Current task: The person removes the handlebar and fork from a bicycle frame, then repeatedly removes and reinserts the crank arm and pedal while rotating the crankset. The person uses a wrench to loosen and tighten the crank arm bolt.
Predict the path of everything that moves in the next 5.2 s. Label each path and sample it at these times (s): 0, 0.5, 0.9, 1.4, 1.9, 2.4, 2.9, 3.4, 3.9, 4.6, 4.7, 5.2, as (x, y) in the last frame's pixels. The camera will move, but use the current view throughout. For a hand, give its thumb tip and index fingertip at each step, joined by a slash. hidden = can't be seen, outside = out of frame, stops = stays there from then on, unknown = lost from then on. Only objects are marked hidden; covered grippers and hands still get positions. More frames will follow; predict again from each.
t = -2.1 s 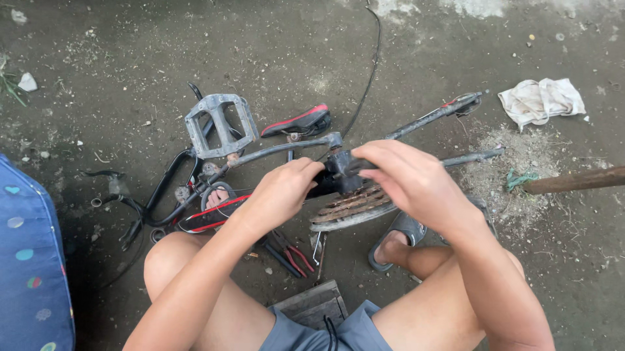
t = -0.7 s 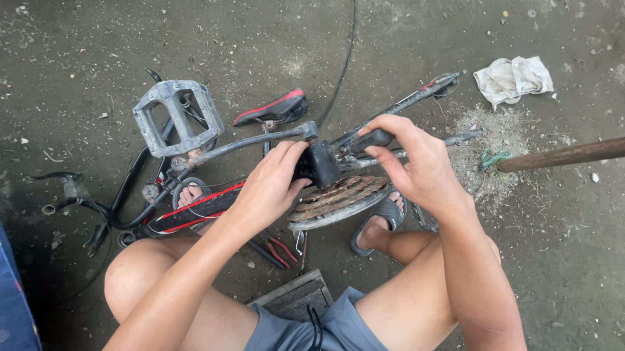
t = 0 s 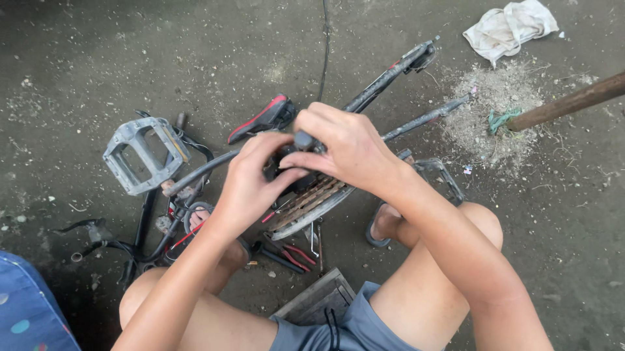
screwdriver with dark gray handle: (304, 144) (301, 148) (305, 148) (313, 147) (318, 141) (225, 102) (261, 118) (279, 129) (297, 138) (317, 112) (323, 121) (334, 110)
left hand: (298, 172)/(288, 141) (306, 163)/(305, 141) (307, 162)/(300, 144) (313, 163)/(315, 138) (318, 162)/(322, 134) (244, 112)/(236, 91) (274, 135)/(267, 116) (283, 144)/(274, 116) (289, 153)/(286, 124) (201, 113)/(199, 97) (204, 115)/(202, 98) (218, 123)/(214, 107)
right hand: (288, 163)/(301, 131) (305, 164)/(296, 132) (303, 168)/(296, 134) (320, 158)/(311, 125) (323, 150)/(315, 120) (328, 121)/(329, 82) (323, 119)/(319, 97) (324, 119)/(318, 95) (297, 153)/(290, 109) (330, 94)/(333, 93) (332, 91)/(333, 94) (350, 81)/(352, 87)

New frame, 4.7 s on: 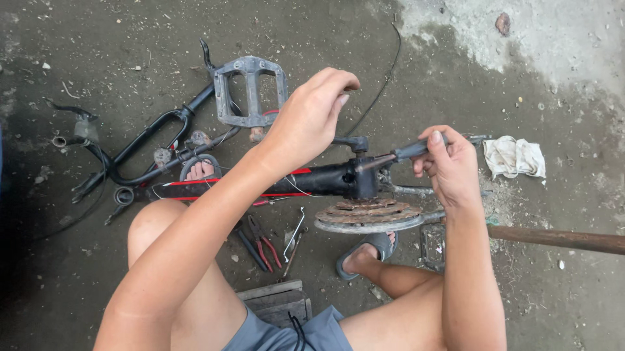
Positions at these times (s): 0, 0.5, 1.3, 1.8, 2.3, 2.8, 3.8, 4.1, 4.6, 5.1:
screwdriver with dark gray handle: (402, 153) (420, 149) (461, 156) (492, 154) (488, 163) (459, 165) (370, 165) (366, 164) (366, 156) (380, 146)
left hand: (344, 97)/(354, 84) (345, 110)/(352, 95) (372, 181)/(376, 168) (384, 166)/(386, 161) (381, 176)/(381, 169) (386, 143)/(393, 132) (371, 180)/(379, 160) (371, 178)/(378, 164) (376, 169)/(378, 146) (393, 165)/(384, 139)
right hand: (428, 133)/(423, 136) (451, 134)/(446, 140) (496, 146)/(491, 152) (536, 146)/(523, 154) (515, 152)/(511, 155) (449, 170)/(459, 159) (381, 183)/(380, 154) (377, 174)/(369, 149) (379, 168)/(390, 131) (408, 158)/(409, 137)

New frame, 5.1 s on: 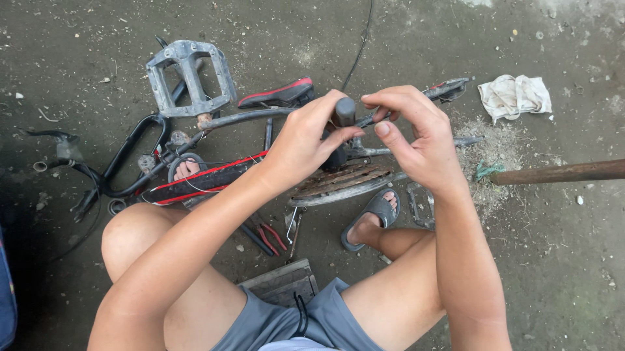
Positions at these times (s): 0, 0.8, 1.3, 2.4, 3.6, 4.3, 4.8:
screwdriver with dark gray handle: (344, 115) (371, 119) (374, 122) (374, 122) (374, 119) stops
left hand: (361, 133)/(347, 107) (369, 137)/(365, 112) (371, 141)/(375, 115) (371, 139)/(377, 108) (364, 133)/(364, 96) (363, 131)/(367, 104) (361, 131)/(374, 98)
right hand: (372, 123)/(370, 101) (367, 123)/(378, 98) (365, 130)/(381, 103) (365, 130)/(375, 107) (378, 128)/(380, 97) (371, 129)/(379, 89) (379, 126)/(376, 89)

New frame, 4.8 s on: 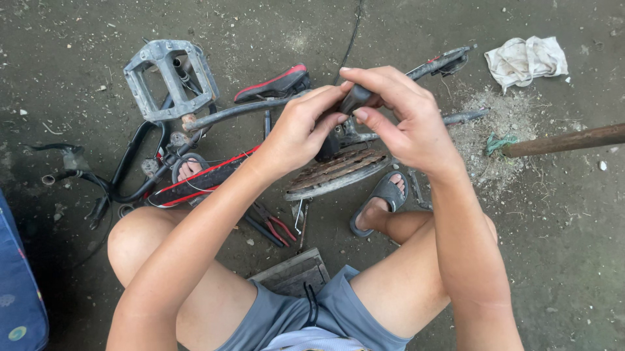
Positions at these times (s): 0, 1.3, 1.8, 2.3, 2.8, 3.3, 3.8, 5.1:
left hand: (345, 118)/(354, 82) (353, 125)/(354, 83) (352, 121)/(351, 80) (352, 121)/(349, 79) (351, 119)/(352, 83) (352, 122)/(354, 91) (354, 125)/(355, 93) (354, 132)/(356, 107)
right hand: (360, 112)/(350, 73) (345, 120)/(354, 89) (346, 114)/(361, 84) (352, 111)/(357, 83) (359, 115)/(364, 74) (360, 114)/(360, 83) (361, 114)/(361, 81) (349, 120)/(360, 91)

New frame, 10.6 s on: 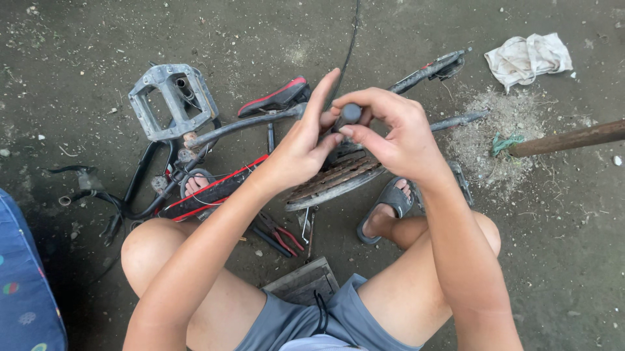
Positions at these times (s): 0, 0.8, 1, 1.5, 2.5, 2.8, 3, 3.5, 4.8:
black and red bicycle frame: (320, 160) (320, 160) (320, 160) (320, 160) (318, 165) (317, 164) (313, 157) (316, 144) (314, 150)
rusty crankset with gray pedals: (333, 182) (333, 182) (333, 182) (333, 182) (353, 191) (346, 208) (333, 266) (344, 197) (316, 286)
left hand: (342, 138)/(338, 73) (343, 133)/(330, 66) (344, 139)/(334, 68) (282, 175)/(264, 158) (262, 207)/(253, 169) (258, 211)/(252, 166) (257, 209)/(251, 161) (264, 195)/(237, 153) (257, 205)/(248, 161)
right hand: (339, 131)/(347, 107) (341, 129)/(355, 101) (336, 127)/(358, 106) (439, 167)/(466, 139) (334, 229)/(368, 189) (242, 315)/(281, 252) (283, 338)/(319, 284) (379, 213)/(432, 173) (358, 326)/(369, 228)

